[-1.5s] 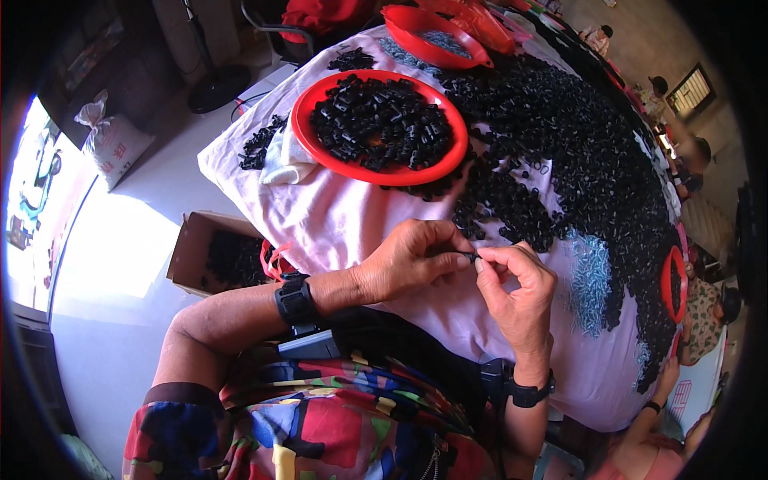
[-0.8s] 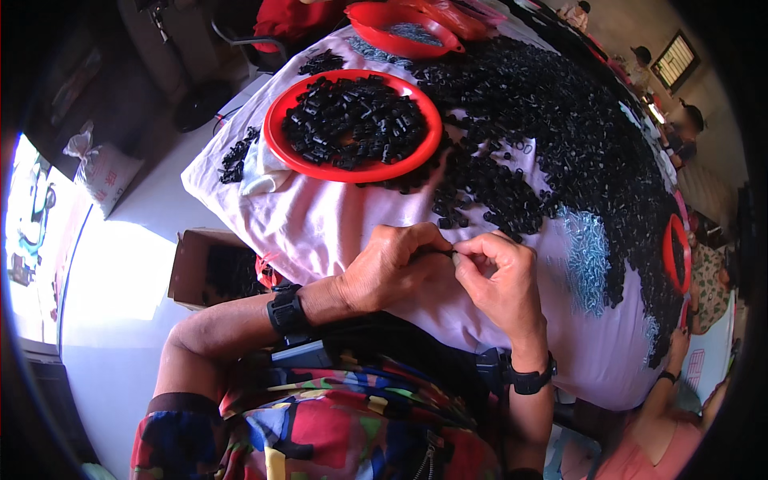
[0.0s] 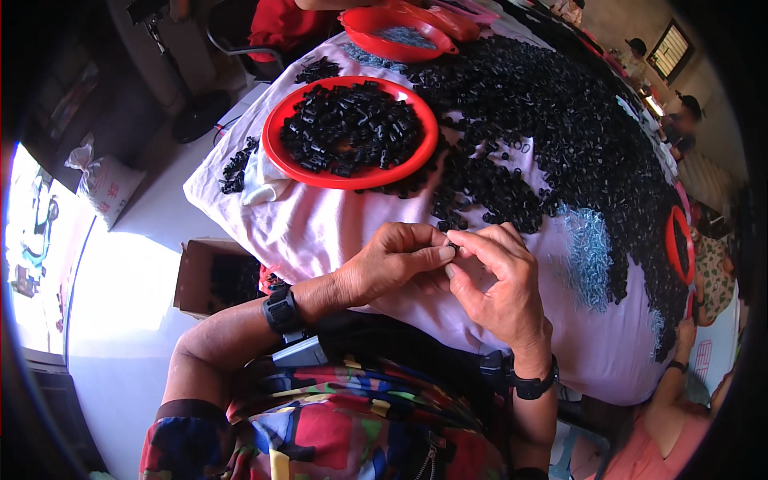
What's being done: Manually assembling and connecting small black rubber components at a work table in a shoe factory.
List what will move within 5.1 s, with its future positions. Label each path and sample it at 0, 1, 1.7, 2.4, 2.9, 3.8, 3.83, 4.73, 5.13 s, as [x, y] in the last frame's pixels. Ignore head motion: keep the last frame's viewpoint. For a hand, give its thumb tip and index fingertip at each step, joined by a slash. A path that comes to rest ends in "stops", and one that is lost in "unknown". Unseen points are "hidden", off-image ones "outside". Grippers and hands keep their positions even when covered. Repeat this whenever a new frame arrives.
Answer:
small black rubber component: [454, 250] [454, 251] [452, 246] [465, 246] [457, 246] [459, 247] [461, 247] [475, 244] [460, 223]
left hand: [451, 249]/[455, 260] [444, 247]/[461, 268] [447, 248]/[456, 257] [438, 233]/[453, 247] [449, 249]/[459, 264] [444, 246]/[456, 261] [444, 245]/[457, 260] [441, 233]/[460, 248] [441, 220]/[455, 234]
right hand: [457, 267]/[454, 236] [450, 262]/[449, 233] [452, 262]/[452, 226] [454, 255]/[463, 225] [451, 263]/[451, 224] [453, 258]/[458, 224] [454, 256]/[459, 225] [463, 248]/[475, 221] [456, 253]/[474, 204]

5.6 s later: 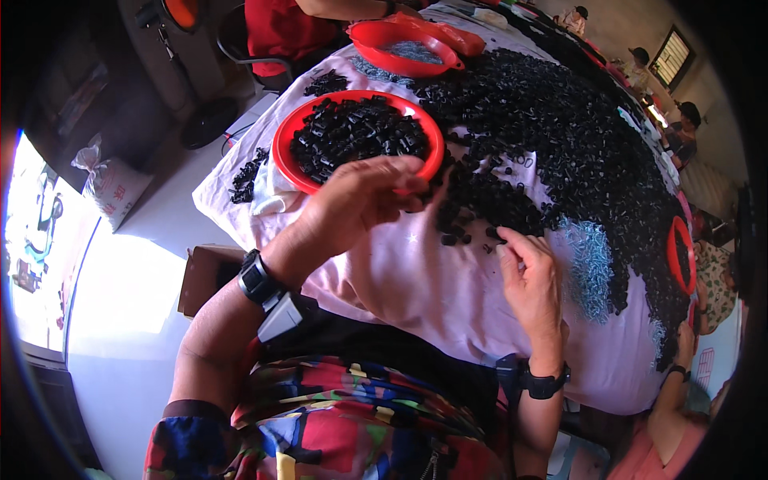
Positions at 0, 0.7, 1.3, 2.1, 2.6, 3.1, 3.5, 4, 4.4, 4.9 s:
small black rubber component: hidden hidden hidden hidden hidden [453, 259] [476, 261] [481, 266] stops
small bluish metal pin: hidden hidden hidden [510, 255] [502, 258] [493, 260] [486, 262] [487, 264] hidden hidden
left hand: [397, 163]/[415, 167] [449, 258]/[463, 241] [463, 267]/[475, 245] [480, 264]/[476, 269] [475, 254]/[476, 267] [449, 262]/[451, 248] [468, 265]/[474, 260] [473, 265]/[479, 274] [476, 262]/[484, 275] [478, 263]/[489, 270]
right hand: [503, 250]/[503, 235] [565, 265]/[565, 262] [542, 263]/[542, 259] [511, 261]/[513, 256] [487, 269]/[491, 256] [505, 261]/[505, 254] [496, 265]/[496, 253] [494, 266]/[488, 253] [496, 263]/[493, 249] [498, 265]/[494, 252]

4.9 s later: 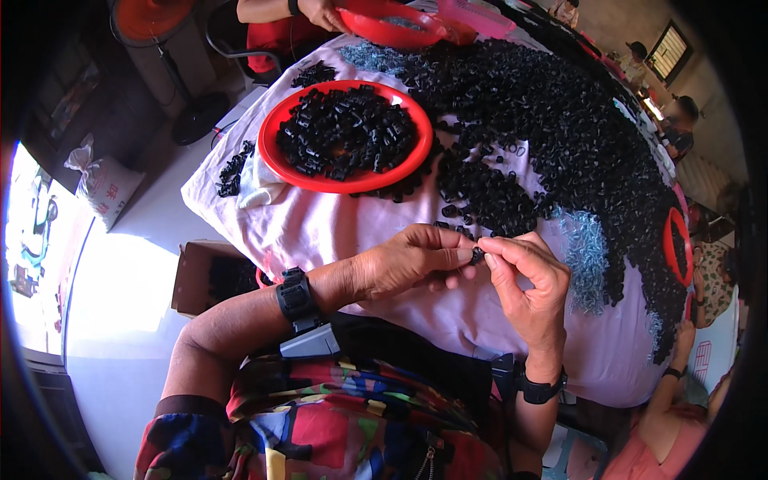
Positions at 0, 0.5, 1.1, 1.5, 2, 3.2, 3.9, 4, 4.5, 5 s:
small black rubber component: [476, 256] [435, 227] [446, 244] [455, 253] [454, 256] [452, 256] [456, 251] [456, 251] [462, 252] [455, 259]
left hand: [469, 253]/[480, 260] [434, 229]/[448, 235] [437, 247]/[452, 248] [447, 257]/[455, 256] [446, 258]/[454, 259] [446, 265]/[447, 263] [450, 254]/[451, 262] [449, 253]/[451, 262] [450, 251]/[461, 268] [450, 258]/[460, 275]
right hand: [490, 255]/[485, 241] [496, 255]/[496, 242] [488, 249]/[488, 241] [470, 257]/[465, 244] [469, 257]/[463, 239] [461, 262]/[458, 245] [447, 274]/[450, 234] [444, 274]/[450, 234] [458, 267]/[463, 230] [454, 271]/[452, 243]

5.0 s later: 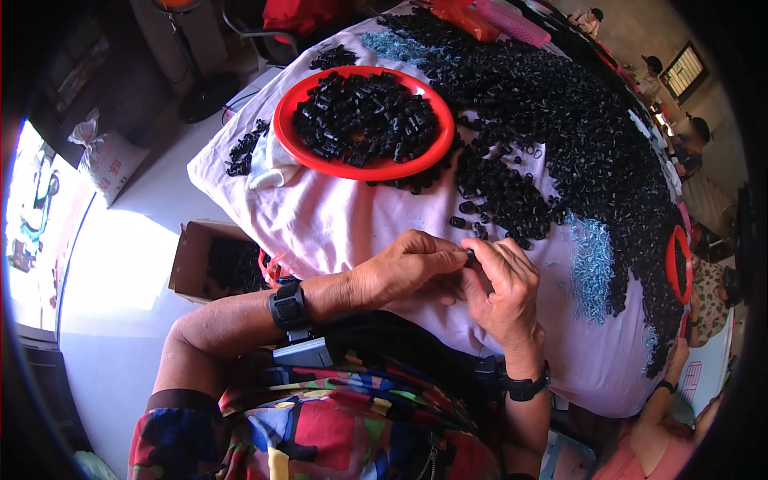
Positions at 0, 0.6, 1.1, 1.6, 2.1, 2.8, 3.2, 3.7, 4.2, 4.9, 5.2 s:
small black rubber component: hidden hidden hidden hidden hidden hidden [473, 244] [473, 244] [479, 250] [494, 253] [507, 253]
left hand: [465, 256]/[473, 274] [465, 257]/[471, 262] [458, 237]/[466, 254] [464, 245]/[471, 262] [363, 116]/[378, 123] [479, 259]/[494, 250] [454, 242]/[471, 229] [436, 234]/[451, 219] [469, 244]/[483, 242] [474, 248]/[492, 246] [488, 248]/[505, 250]
right hand: [467, 269]/[468, 240] [463, 268]/[470, 230] [464, 265]/[474, 234] [472, 263]/[479, 232] [512, 246]/[518, 229] [566, 260]/[568, 249] [548, 267]/[550, 257] [541, 265]/[538, 253] [509, 259]/[510, 243] [511, 258]/[510, 232] [558, 397]/[558, 380]

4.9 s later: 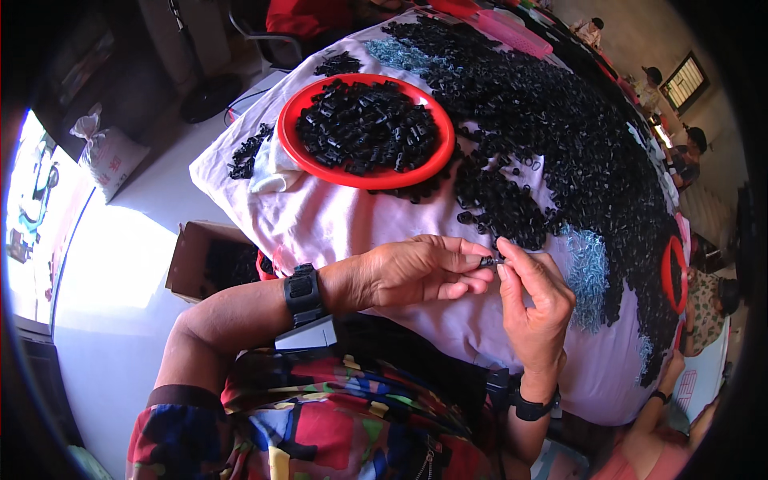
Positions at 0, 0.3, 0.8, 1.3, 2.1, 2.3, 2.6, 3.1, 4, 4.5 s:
small black rubber component: [487, 262] [500, 262] [495, 259] [497, 275] [477, 268] [475, 266] [453, 239] [445, 243] [450, 248] [455, 256]
small bluish metal pin: [499, 260] [508, 262] [500, 258] [503, 276] hidden hidden hidden hidden hidden hidden
left hand: [468, 257]/[485, 255] [481, 257]/[498, 259] [479, 255]/[489, 254] [480, 272]/[497, 270] [465, 267]/[477, 263] [453, 262]/[470, 259] [441, 239]/[451, 240] [438, 243]/[442, 245] [442, 244]/[450, 250] [445, 256]/[454, 254]
right hand: [504, 267]/[503, 242] [548, 401]/[548, 385] outside [544, 350]/[547, 332] [488, 273]/[485, 254] [486, 274]/[480, 250] [510, 257]/[507, 243] [500, 249]/[499, 236] [479, 234]/[477, 222] [464, 257]/[454, 243]

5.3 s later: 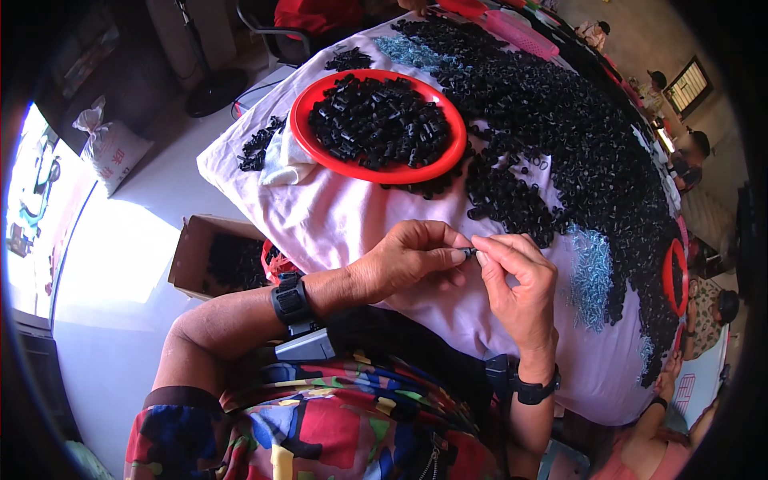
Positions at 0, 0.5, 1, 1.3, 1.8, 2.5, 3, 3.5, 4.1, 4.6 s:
left hand: [461, 252]/[469, 252] [461, 256]/[467, 256] [461, 263]/[464, 262] [460, 268]/[461, 265] [465, 260]/[468, 262] [459, 271]/[457, 265] [461, 251]/[465, 250] [467, 241]/[473, 257] [459, 249]/[469, 267] [461, 246]/[473, 258]
right hand: [481, 255]/[477, 238] [482, 257]/[482, 244] [478, 260]/[481, 252] [476, 265]/[478, 257] [483, 261]/[485, 253] [474, 267]/[477, 262] [466, 264]/[471, 237] [456, 266]/[468, 227] [464, 263]/[470, 236] [461, 262]/[469, 229]

